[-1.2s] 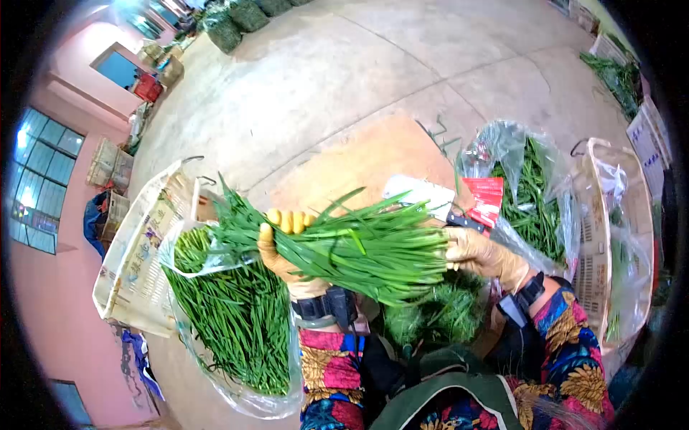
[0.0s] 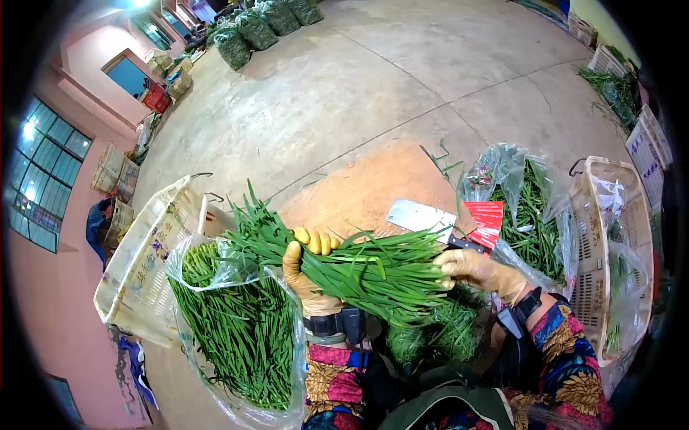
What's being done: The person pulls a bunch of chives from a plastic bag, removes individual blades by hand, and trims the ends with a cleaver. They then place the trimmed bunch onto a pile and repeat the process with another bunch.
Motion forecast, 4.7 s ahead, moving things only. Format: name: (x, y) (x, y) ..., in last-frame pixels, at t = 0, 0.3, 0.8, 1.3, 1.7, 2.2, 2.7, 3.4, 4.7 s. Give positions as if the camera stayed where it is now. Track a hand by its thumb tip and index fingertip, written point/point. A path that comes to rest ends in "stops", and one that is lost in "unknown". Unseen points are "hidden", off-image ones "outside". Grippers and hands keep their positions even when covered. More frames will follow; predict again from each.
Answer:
left hand: (293, 243)/(305, 247) (293, 244)/(304, 249) (304, 240)/(314, 243) (310, 240)/(320, 241) (308, 238)/(317, 243) (287, 246)/(297, 248) (289, 248)/(297, 251) (277, 249)/(289, 251) (298, 234)/(308, 235)
right hand: (444, 267)/(436, 271) (447, 267)/(443, 267) (439, 274)/(440, 276) (439, 271)/(440, 275) (441, 266)/(443, 271) (449, 274)/(449, 275) (449, 255)/(432, 247) (456, 287)/(456, 282) (462, 275)/(438, 282)

